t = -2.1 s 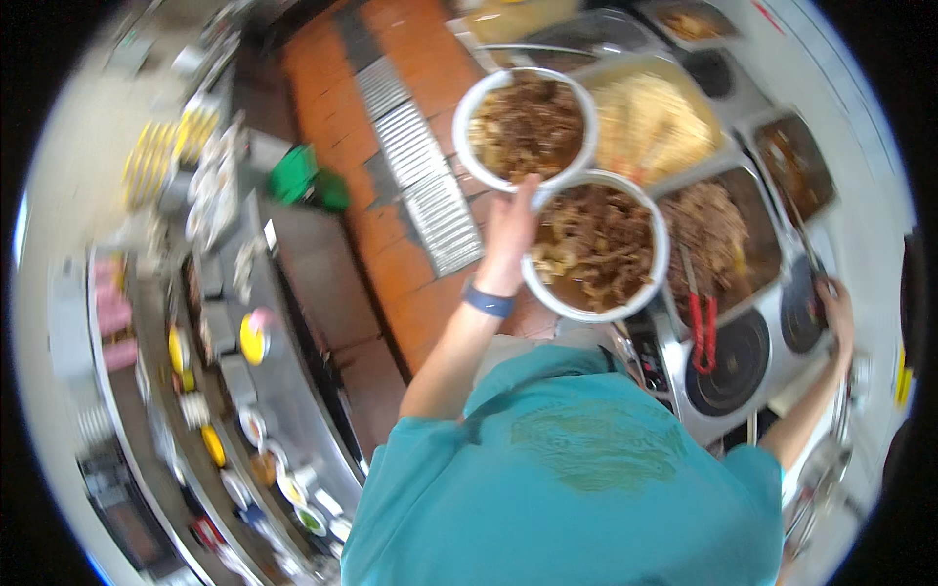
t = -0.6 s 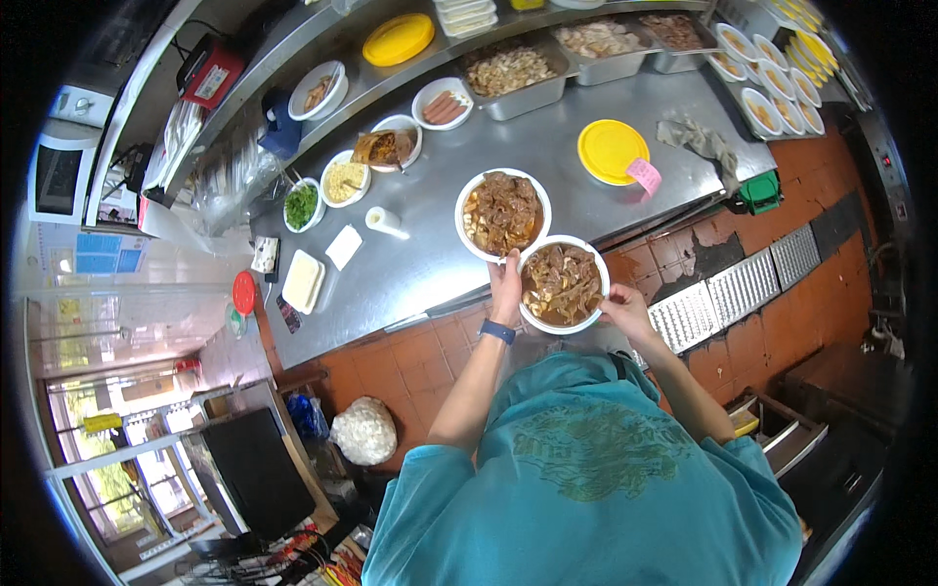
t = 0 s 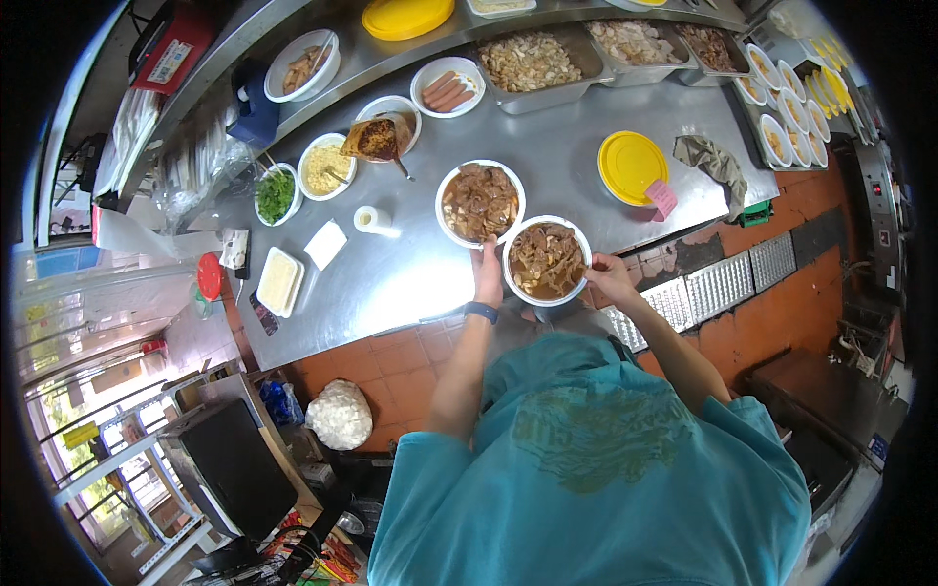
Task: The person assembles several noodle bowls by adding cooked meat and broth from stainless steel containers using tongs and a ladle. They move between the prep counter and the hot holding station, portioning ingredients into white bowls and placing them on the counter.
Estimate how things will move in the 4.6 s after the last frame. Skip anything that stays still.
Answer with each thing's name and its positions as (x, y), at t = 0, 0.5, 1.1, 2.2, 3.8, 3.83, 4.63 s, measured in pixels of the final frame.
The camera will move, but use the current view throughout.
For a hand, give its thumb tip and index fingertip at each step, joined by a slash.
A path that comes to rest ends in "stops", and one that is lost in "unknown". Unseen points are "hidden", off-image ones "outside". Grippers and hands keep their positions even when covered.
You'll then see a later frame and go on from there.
white bowl of beef noodles: (479, 204) (453, 206) (445, 212) (438, 196) stops
white bowl of beef noodles: (547, 261) (540, 207) (527, 156) stops
crumpled grey cloth: (712, 166) (712, 166) (712, 166) (673, 255) (720, 151) (710, 152) (702, 159)
left hand: (491, 237)/(483, 230) (463, 237)/(464, 234) (450, 244)/(448, 242) (454, 317)/(456, 320) (402, 245)/(403, 241) (403, 245)/(405, 241) (411, 242)/(410, 243)
right hand: (583, 270)/(582, 268) (577, 232)/(577, 232) (573, 188)/(572, 187) (674, 257)/(675, 237) (727, 168)/(737, 146) (720, 171)/(731, 147) (711, 209)/(735, 193)

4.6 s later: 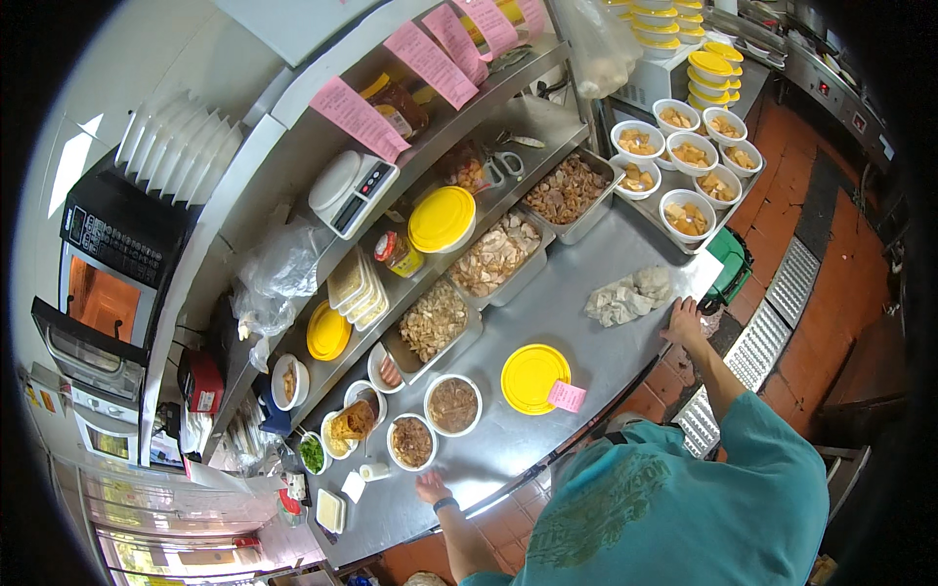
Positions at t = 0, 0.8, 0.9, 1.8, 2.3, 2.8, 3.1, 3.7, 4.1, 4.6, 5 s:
left hand: (412, 476)/(417, 474) (474, 468)/(467, 472) (482, 468)/(468, 473) (515, 472)/(461, 466) unknown

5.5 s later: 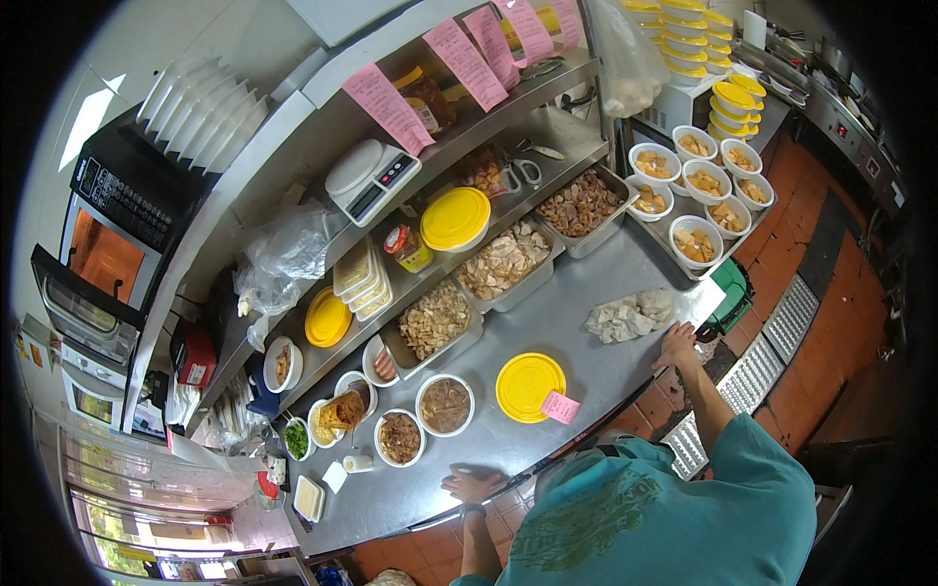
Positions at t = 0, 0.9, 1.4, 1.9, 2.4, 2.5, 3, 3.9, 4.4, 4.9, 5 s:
white bowl with tofu pieces: (654, 163) (654, 163) (654, 163) (654, 163) (654, 163) (654, 163) (654, 163) (654, 163) (652, 167) (662, 190) (646, 226)

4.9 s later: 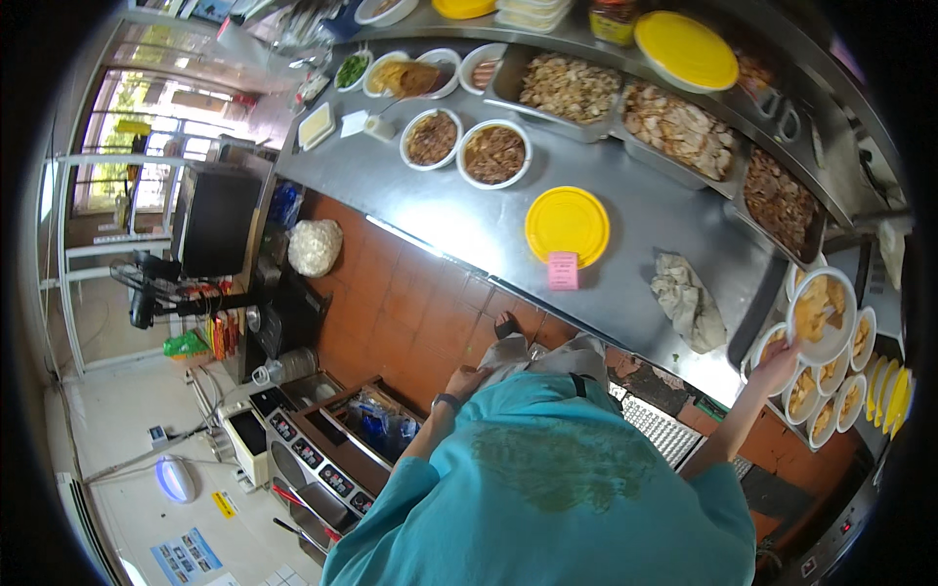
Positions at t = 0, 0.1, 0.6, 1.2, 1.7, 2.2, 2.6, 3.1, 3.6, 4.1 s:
white bowl with tofu pieces: (821, 314) (784, 305) (372, 269) (271, 314) (271, 401) (308, 486) (326, 502) (335, 502) (330, 509) (324, 514)
red-handled metal tongs: hidden hidden hidden (299, 505) (299, 505) (299, 505) (308, 507) (306, 519) (320, 515) (293, 514)
left hand: (488, 366)/(477, 375) (482, 369)/(475, 380) (407, 339)/(408, 337) (349, 356)/(353, 357) (304, 424)/(307, 417) (341, 494)/(339, 484) (356, 505)/(357, 499) (361, 503)/(368, 498) (359, 507)/(365, 503) (354, 513)/(361, 510)
right hand: (799, 336)/(789, 337) (767, 337)/(754, 342) (428, 282)/(435, 299) (305, 302)/(316, 305) (278, 375)/(282, 364) (292, 471)/(292, 461) (299, 492)/(297, 499) (299, 512)/(295, 507) (313, 509)/(308, 501) (281, 501)/(274, 489)

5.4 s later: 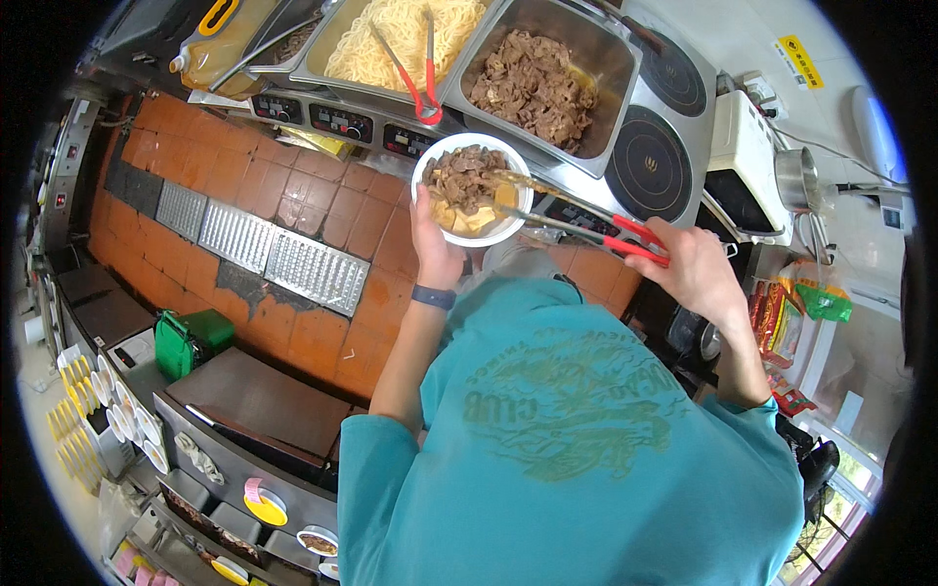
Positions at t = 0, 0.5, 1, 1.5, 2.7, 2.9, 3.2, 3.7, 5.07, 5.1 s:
white bowl with tofu pieces: (472, 189) (469, 186) (473, 182) (478, 189) (462, 221) (460, 232) (478, 238) (494, 123) outside outside
red-handled metal tongs: (583, 220) (594, 219) (644, 164) (646, 139) (609, 117) (571, 112) (573, 135) stops
long metal ladle with wooden handle: (619, 18) (619, 18) (619, 18) (619, 18) (619, 18) (619, 18) (619, 18) outside outside outside
left hand: (419, 186)/(434, 175) (414, 186)/(432, 173) (418, 182)/(438, 168) (424, 188)/(441, 174) (411, 214)/(433, 198) (404, 228)/(430, 208) (403, 234)/(431, 210) (414, 105)/(437, 98) outside outside
right hand: (631, 259)/(653, 239) (643, 257)/(659, 245) (690, 220)/(688, 230) (680, 186)/(689, 194) (624, 159)/(641, 141) (596, 155)/(612, 141) (665, 46)/(635, 59) (649, 47)/(651, 55) (773, 139)/(759, 119) (771, 146)/(763, 114)

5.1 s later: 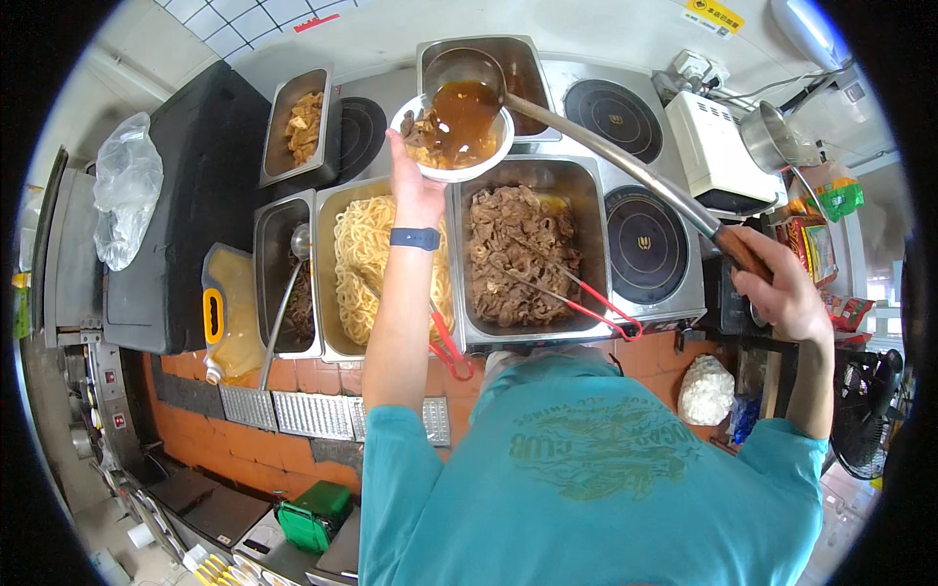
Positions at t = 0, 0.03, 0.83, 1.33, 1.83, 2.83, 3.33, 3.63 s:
white bowl with tofu pieces: (451, 136) (450, 136) (408, 176) (392, 196) (406, 190) (448, 158) (441, 179) (427, 195)
long metal ladle with wooden handle: (601, 148) (600, 148) (555, 105) (528, 125) (577, 118) (611, 154) (564, 129) (545, 119)
left hand: (390, 130)/(418, 121) (389, 131)/(417, 121) (352, 191)/(373, 167) (338, 214)/(356, 190) (355, 204)/(374, 183) (387, 164)/(412, 150) (383, 187)/(404, 170) (368, 206)/(390, 187)
right hand: (744, 272)/(728, 234) (744, 274)/(731, 227) (612, 153)/(618, 149) (589, 151)/(588, 161) (667, 157)/(647, 163) (756, 295)/(743, 246) (632, 182)/(628, 180) (614, 162)/(613, 165)

